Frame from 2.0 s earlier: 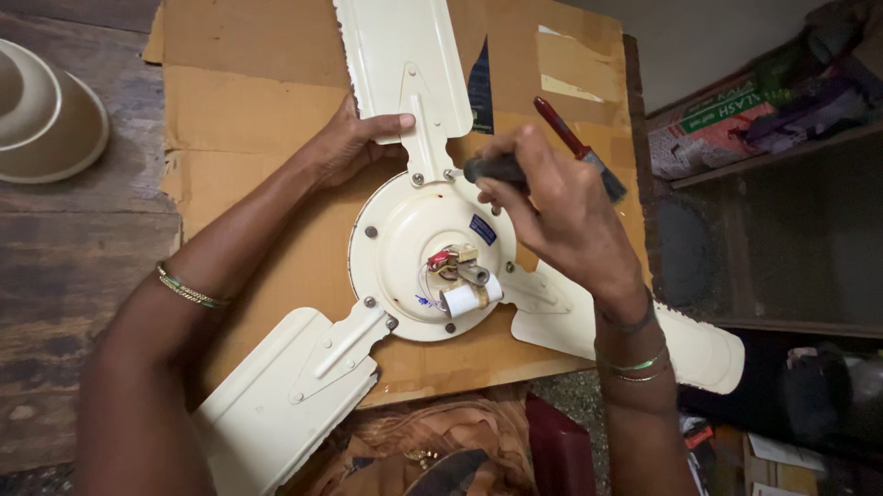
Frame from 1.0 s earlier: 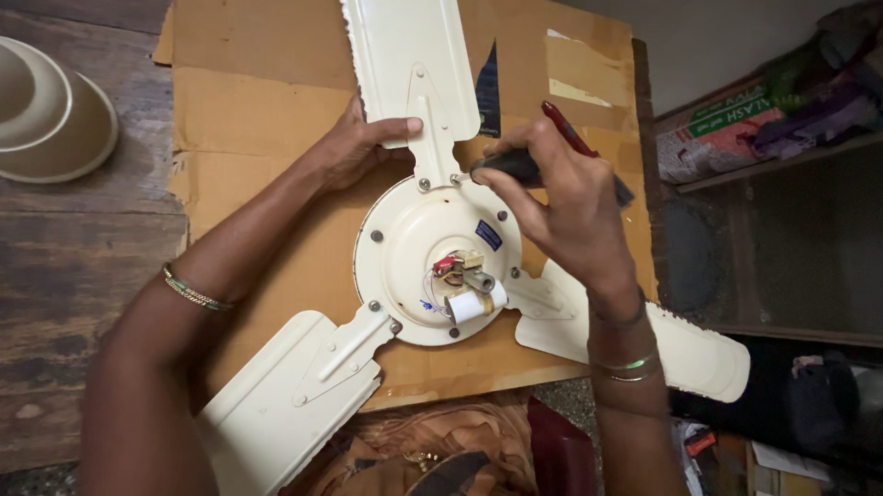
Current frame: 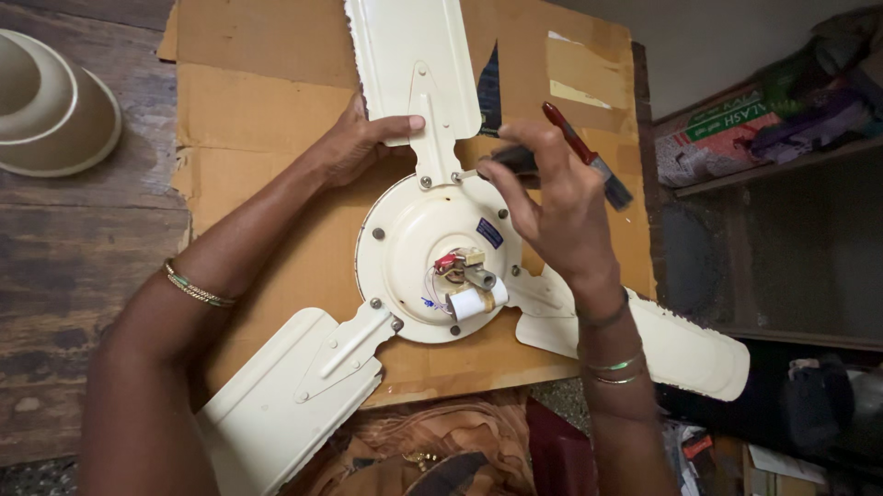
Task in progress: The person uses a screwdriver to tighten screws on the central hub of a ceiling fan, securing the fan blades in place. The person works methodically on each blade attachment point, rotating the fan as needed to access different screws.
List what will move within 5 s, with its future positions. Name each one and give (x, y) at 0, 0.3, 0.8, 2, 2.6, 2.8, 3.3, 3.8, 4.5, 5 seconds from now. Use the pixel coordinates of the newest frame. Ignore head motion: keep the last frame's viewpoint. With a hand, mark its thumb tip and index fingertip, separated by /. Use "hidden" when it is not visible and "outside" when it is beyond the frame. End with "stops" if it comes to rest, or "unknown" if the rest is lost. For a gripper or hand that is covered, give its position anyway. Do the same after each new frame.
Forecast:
cream three-blade ceiling fan: (440, 256) (441, 258) (439, 257) (439, 259) (437, 256) (438, 258) (438, 250) (435, 251) (427, 244) (428, 252)
black-handled screwdriver: (506, 161) (510, 183) (508, 174) (490, 182) (490, 172) (499, 175) (564, 122) (533, 166) (513, 196) (517, 204)
left hand: (419, 124)/(417, 81) (419, 125)/(418, 82) (419, 126)/(421, 83) (415, 122)/(418, 88) (415, 121)/(422, 88) (417, 122)/(419, 90) (420, 115)/(424, 87) (415, 113)/(423, 88) (409, 124)/(416, 94) (411, 189)/(431, 141)
right hand: (483, 163)/(510, 128) (506, 198)/(514, 175) (488, 193)/(510, 146) (486, 201)/(484, 169) (492, 195)/(496, 151) (474, 176)/(518, 163) (564, 109)/(585, 110) (508, 114)/(493, 128) (453, 178)/(453, 165) (454, 181)/(452, 167)

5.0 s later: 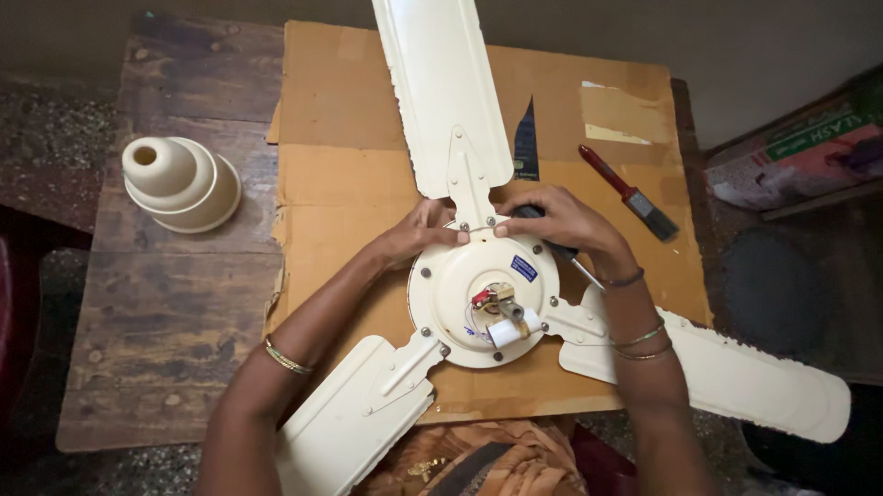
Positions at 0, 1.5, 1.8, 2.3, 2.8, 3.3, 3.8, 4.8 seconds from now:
black-handled screwdriver: (559, 247) (513, 211) (516, 213) (515, 207) (516, 203) (503, 210) (515, 211) (476, 224)
left hand: (466, 241)/(481, 200) (466, 245)/(486, 215) (471, 243)/(486, 223) (468, 242)/(485, 219) (466, 238)/(479, 212) (463, 240)/(481, 206) (467, 241)/(479, 221) (465, 241)/(478, 214)
right hand: (501, 232)/(500, 219) (497, 203)/(507, 191) (518, 222)/(513, 194) (489, 211)/(513, 169) (508, 205)/(522, 172) (509, 217)/(509, 162) (501, 215)/(527, 186) (478, 237)/(481, 193)

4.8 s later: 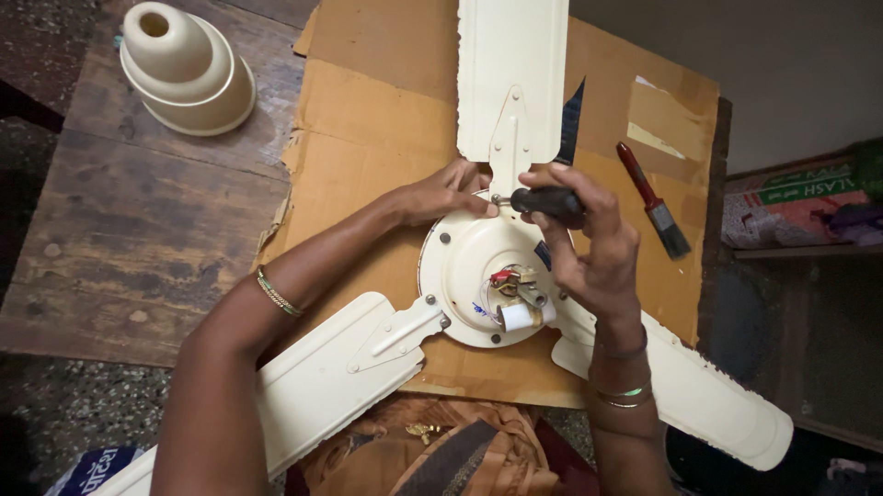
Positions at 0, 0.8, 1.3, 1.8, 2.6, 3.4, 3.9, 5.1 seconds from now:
black-handled screwdriver: (538, 200) (539, 197) (540, 191) (536, 192) (536, 202) (543, 199) (535, 208) (520, 213)
right hand: (531, 213)/(561, 168) (530, 201)/(554, 150) (533, 202)/(556, 143) (535, 212)/(552, 156) (529, 218)/(543, 175) (536, 211)/(563, 175) (519, 225)/(543, 179) (528, 236)/(526, 208)

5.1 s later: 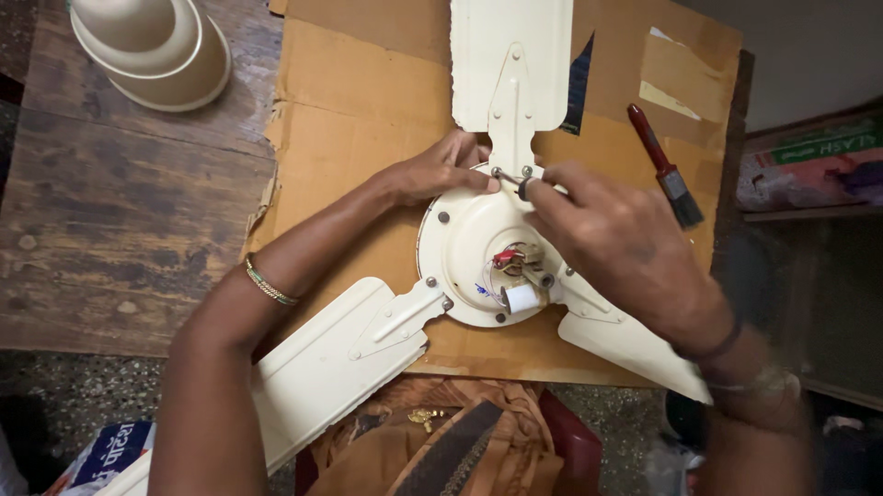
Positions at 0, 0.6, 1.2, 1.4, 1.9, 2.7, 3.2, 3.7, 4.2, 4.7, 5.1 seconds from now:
black-handled screwdriver: (530, 190) (530, 172) (510, 165) (523, 169) (506, 166) (501, 169) (530, 172) (525, 175) (508, 175) (528, 181) (534, 174)
left hand: (497, 191)/(524, 154) (507, 178)/(497, 147) (504, 176)/(516, 132) (504, 175)/(509, 134) (499, 181)/(514, 144) (502, 186)/(514, 142) (509, 184)/(513, 143) (516, 186)/(505, 151) (504, 185)/(520, 144) (511, 185)/(508, 142) (510, 186)/(517, 144)
right hand: (539, 215)/(537, 185) (537, 186)/(552, 179) (541, 176)/(525, 164) (527, 182)/(547, 172) (543, 170)/(527, 157) (548, 173)/(523, 165) (555, 171)/(549, 166) (561, 171)/(564, 172) (553, 176)/(535, 165) (559, 188)/(547, 173) (551, 180)/(561, 167)

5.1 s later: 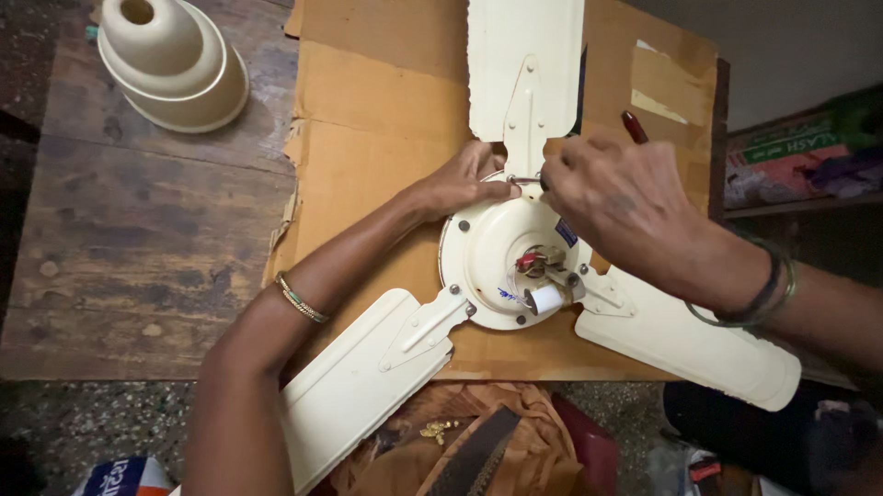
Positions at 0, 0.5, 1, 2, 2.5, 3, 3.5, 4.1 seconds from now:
black-handled screwdriver: (545, 180) (534, 183) (546, 189) (596, 189) (592, 187) (580, 183) (593, 181) (596, 184)
left hand: (517, 193)/(521, 153) (518, 190)/(512, 145) (519, 189)/(505, 142) (521, 190)/(541, 148) (521, 188)/(533, 150) (521, 191)/(542, 151) (522, 188)/(541, 144) (522, 188)/(537, 152)
right hand: (562, 185)/(571, 173) (571, 190)/(544, 179) (553, 203)/(561, 182) (593, 206)/(614, 194) (587, 205)/(607, 191) (581, 202)/(600, 194) (584, 189)/(609, 179) (591, 196)/(612, 158)

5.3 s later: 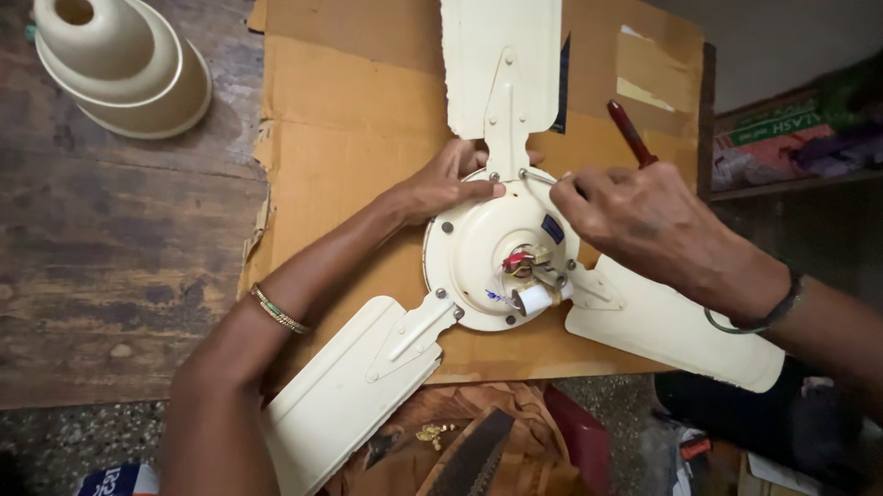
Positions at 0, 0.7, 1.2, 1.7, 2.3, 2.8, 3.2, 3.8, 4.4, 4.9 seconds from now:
black-handled screwdriver: (563, 186) (578, 176) (551, 179) (554, 176) (552, 180) (555, 185) (569, 181) (673, 266) (677, 310) (641, 239)
right hand: (588, 195)/(574, 187) (596, 186)/(589, 179) (577, 183)/(585, 188) (563, 187)/(572, 178) (573, 181)/(558, 169) (559, 196)/(571, 177) (563, 196)/(586, 176) (662, 279)/(686, 251) (664, 317)/(722, 309) (630, 251)/(699, 234)

